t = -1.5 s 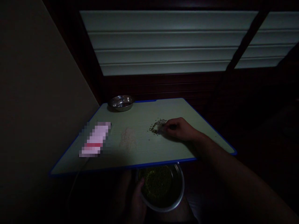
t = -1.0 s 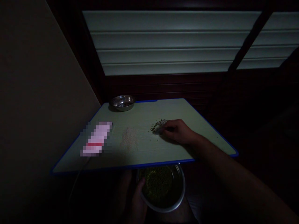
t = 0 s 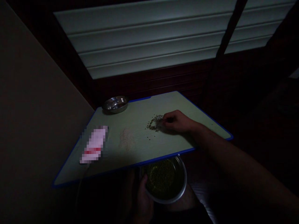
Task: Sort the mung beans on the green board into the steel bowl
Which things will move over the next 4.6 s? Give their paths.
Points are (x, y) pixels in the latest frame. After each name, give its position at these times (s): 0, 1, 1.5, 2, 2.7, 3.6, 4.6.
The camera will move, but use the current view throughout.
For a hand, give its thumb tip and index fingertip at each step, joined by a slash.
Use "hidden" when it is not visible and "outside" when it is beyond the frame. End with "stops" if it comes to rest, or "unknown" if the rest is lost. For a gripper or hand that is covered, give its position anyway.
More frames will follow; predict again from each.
small clear plastic scraper: (159, 123) (160, 123) (159, 123) (158, 124) (159, 124) (155, 125) (152, 148)
left hand: (144, 174)/(144, 166) (144, 174)/(144, 166) (145, 174)/(145, 166) (146, 174)/(144, 166) (145, 174)/(144, 167) (145, 174)/(140, 165) (142, 172)/(137, 162)
right hand: (163, 125)/(163, 126) (164, 126)/(165, 126) (162, 126)/(164, 127) (160, 128)/(163, 128) (160, 128)/(163, 127) (157, 132)/(153, 126) (157, 149)/(148, 145)

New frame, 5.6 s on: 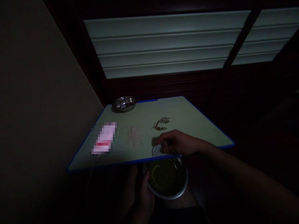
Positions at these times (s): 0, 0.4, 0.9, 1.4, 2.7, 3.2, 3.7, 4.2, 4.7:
small clear plastic scraper: (158, 151) (151, 142) (146, 141) (146, 138) (148, 150) (161, 127) (170, 126) (171, 129) (171, 129)
large steel bowl of mung beans: (166, 176) (166, 176) (165, 176) hidden (160, 175) (165, 177) stops
right hand: (163, 153)/(156, 148) (158, 143)/(154, 139) (152, 143)/(147, 138) (151, 139)/(147, 136) (152, 150)/(146, 148) (167, 130)/(166, 129) (174, 126)/(172, 127) (176, 128)/(176, 129) (174, 130)/(175, 130)

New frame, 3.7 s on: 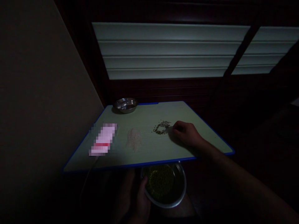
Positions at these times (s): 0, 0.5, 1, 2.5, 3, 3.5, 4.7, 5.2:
right hand: (174, 131)/(173, 132) (176, 133)/(177, 134) (174, 134)/(175, 135) (173, 136)/(176, 137) (174, 136)/(175, 136) (173, 136)/(173, 136) (172, 137)/(174, 138) (174, 137)/(176, 137)

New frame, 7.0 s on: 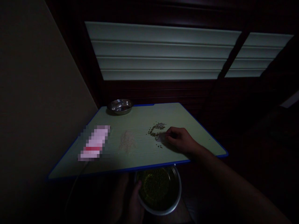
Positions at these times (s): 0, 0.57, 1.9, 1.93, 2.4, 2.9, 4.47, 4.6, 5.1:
small clear plastic scraper: (162, 136) (161, 136) (157, 138) (157, 138) (156, 138) (157, 137) (156, 147) (164, 134) (169, 135)
left hand: (138, 179)/(129, 167) (138, 178)/(130, 168) (140, 179)/(135, 168) stops
right hand: (166, 138)/(166, 139) (166, 137)/(165, 139) (162, 138)/(161, 138) (162, 138)/(161, 138) (162, 137)/(160, 138) (162, 136)/(160, 136) (164, 148)/(162, 145) (168, 134)/(167, 134) (173, 135)/(173, 137)

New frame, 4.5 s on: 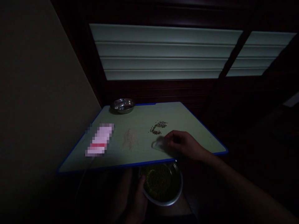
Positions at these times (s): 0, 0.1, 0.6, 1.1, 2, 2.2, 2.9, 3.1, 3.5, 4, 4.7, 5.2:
small clear plastic scraper: (158, 144) (166, 132) (170, 133) (167, 133) (153, 138) (148, 137) (143, 134) (145, 128) (162, 125) (163, 127) (164, 130) (164, 131)
right hand: (167, 145)/(164, 143) (170, 132)/(169, 132) (175, 133)/(175, 135) (171, 135)/(172, 137) (159, 141)/(160, 143) (153, 140)/(155, 144) (143, 136)/(146, 140) (149, 132)/(151, 134) (166, 126)/(166, 125) (167, 129)/(163, 129) (168, 133)/(169, 132) (170, 135)/(169, 134)

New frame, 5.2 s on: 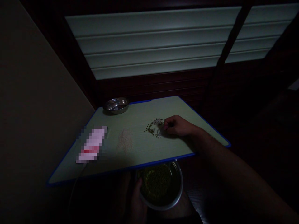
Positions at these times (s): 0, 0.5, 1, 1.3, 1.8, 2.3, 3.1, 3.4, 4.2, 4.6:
right hand: (167, 132)/(165, 131) (167, 134)/(165, 134) (164, 134)/(162, 133) (165, 135)/(164, 134) (163, 134)/(163, 133) (163, 134)/(164, 134) (161, 130)/(163, 130) stops

